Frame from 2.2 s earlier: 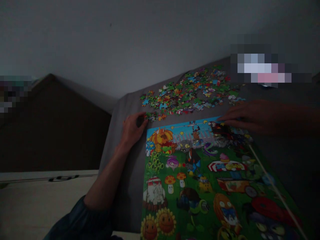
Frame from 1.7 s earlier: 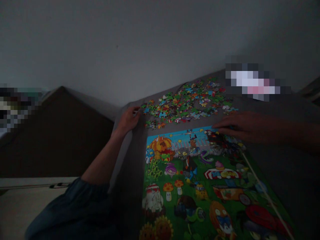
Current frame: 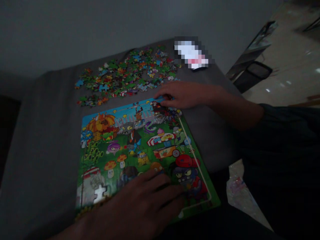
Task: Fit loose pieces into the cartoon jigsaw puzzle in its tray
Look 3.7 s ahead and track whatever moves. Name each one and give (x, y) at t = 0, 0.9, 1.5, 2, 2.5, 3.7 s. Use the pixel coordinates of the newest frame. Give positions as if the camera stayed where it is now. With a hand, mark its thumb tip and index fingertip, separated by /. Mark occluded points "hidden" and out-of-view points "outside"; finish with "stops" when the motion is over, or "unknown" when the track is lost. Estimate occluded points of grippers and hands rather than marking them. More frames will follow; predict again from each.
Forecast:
green patterned jigsaw piece: hidden hidden hidden hidden (69, 90) (141, 163)
left hand: (180, 207)/(186, 203) (188, 214)/(198, 202) (183, 212)/(193, 201) (33, 89)/(41, 81) (69, 92)/(75, 91) (136, 162)/(139, 166)

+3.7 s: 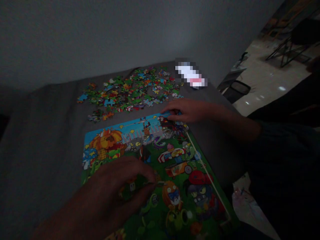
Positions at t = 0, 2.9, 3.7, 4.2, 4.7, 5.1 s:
green patterned jigsaw piece: (158, 183) (155, 177) hidden hidden (159, 172) (159, 173)
left hand: (154, 184)/(156, 187) (152, 187)/(156, 184) (151, 181)/(157, 181) (160, 183)/(158, 179) (155, 178)/(155, 182) (152, 177)/(155, 182)
right hand: (169, 120)/(161, 116) (170, 173)/(166, 167) (169, 177)/(161, 171) (169, 174)/(165, 168) (168, 176)/(168, 169) (168, 175)/(171, 170)

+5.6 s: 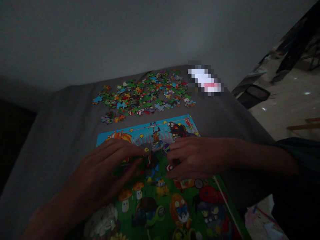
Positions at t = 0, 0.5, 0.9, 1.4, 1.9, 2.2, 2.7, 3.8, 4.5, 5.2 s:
light blue jigsaw piece: (98, 99) (98, 99) (98, 100) (124, 126) (140, 140) (138, 135) stops
left hand: (138, 162)/(143, 157) (88, 117)/(89, 112) (96, 105)/(93, 101) (117, 133)/(117, 125) (136, 146)/(137, 137) (131, 142)/(133, 132) (135, 137)/(137, 129) (130, 140)/(132, 131) (116, 144)/(129, 134) (122, 164)/(136, 157)
right hand: (177, 181)/(172, 179) (171, 169)/(165, 168) (171, 155)/(165, 158) (170, 139)/(161, 139) (165, 144)/(148, 141) (168, 149)/(146, 145) (165, 146)/(150, 144) (166, 145)/(154, 145) stops

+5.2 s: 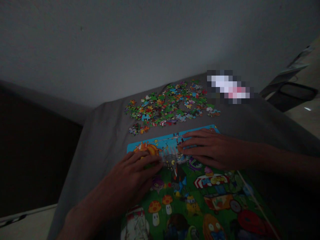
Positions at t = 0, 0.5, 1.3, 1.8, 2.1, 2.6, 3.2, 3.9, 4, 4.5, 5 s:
left hand: (151, 173)/(163, 167) (150, 171)/(161, 167) (149, 173)/(161, 164) (150, 172)/(161, 162) (152, 173)/(162, 161) (154, 170)/(163, 160) (146, 158)/(155, 147) (148, 162)/(158, 147) (147, 162)/(157, 148) (155, 167)/(162, 153) (156, 165)/(160, 152)
right hand: (195, 157)/(182, 154) (183, 165)/(169, 151) (173, 171)/(163, 151) (174, 170)/(164, 150) (173, 168)/(163, 148) (175, 160)/(162, 146) (177, 155)/(166, 148) (178, 158)/(165, 145) (178, 159)/(166, 146) (177, 167)/(163, 152) (184, 151)/(167, 139)

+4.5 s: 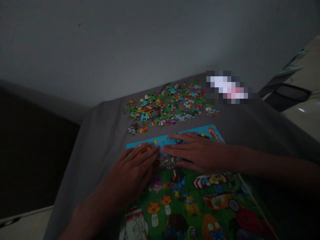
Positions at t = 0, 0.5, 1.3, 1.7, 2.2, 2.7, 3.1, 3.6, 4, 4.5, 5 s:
dark green jigsaw piece: hidden hidden hidden hidden (127, 112) (127, 112) (126, 113) (120, 128) (124, 128) (200, 174) (190, 157)
left hand: (154, 167)/(161, 153) (155, 165)/(160, 152) (148, 160)/(157, 148) (146, 159)/(154, 147) (133, 145)/(137, 135) (122, 127)/(121, 120) (126, 113)/(125, 112) (118, 130)/(115, 128) (124, 129)/(123, 126) (189, 192)/(195, 175) (186, 174)/(187, 157)
right hand: (177, 167)/(162, 152) (183, 151)/(167, 139) (185, 188)/(172, 169) (194, 158)/(179, 146) (206, 135)/(189, 135) (205, 133)/(191, 133) (206, 133)/(191, 132) (207, 133)/(192, 130) (206, 133)/(192, 131) (207, 155)/(190, 152) (204, 164)/(192, 163)

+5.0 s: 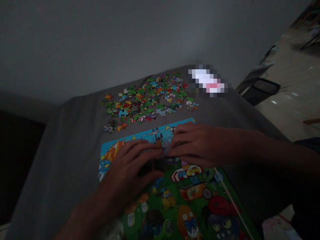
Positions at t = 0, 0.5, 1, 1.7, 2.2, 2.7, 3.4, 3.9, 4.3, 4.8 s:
dark green jigsaw piece: (166, 153) (167, 161) (167, 163) (164, 161) (164, 161) hidden hidden hidden hidden hidden
gray-purple jigsaw piece: (109, 128) hidden hidden (107, 125) (100, 134) (161, 166) (161, 154) (164, 154) stops
left hand: (162, 171)/(163, 153) (121, 144)/(126, 138) (122, 143)/(126, 138) (107, 130)/(105, 121) (102, 136)/(100, 129) (155, 172)/(156, 158) (156, 176)/(164, 165) (165, 189)/(170, 168) (160, 184)/(166, 168) (112, 130)/(110, 120)
right hand: (180, 159)/(170, 159) (185, 168)/(173, 168) (183, 168)/(173, 169) (180, 162)/(168, 160) (181, 155)/(169, 154) (179, 158)/(154, 161) (180, 156)/(165, 156) (182, 162)/(167, 156) (183, 164)/(172, 162) (179, 157)/(164, 155)

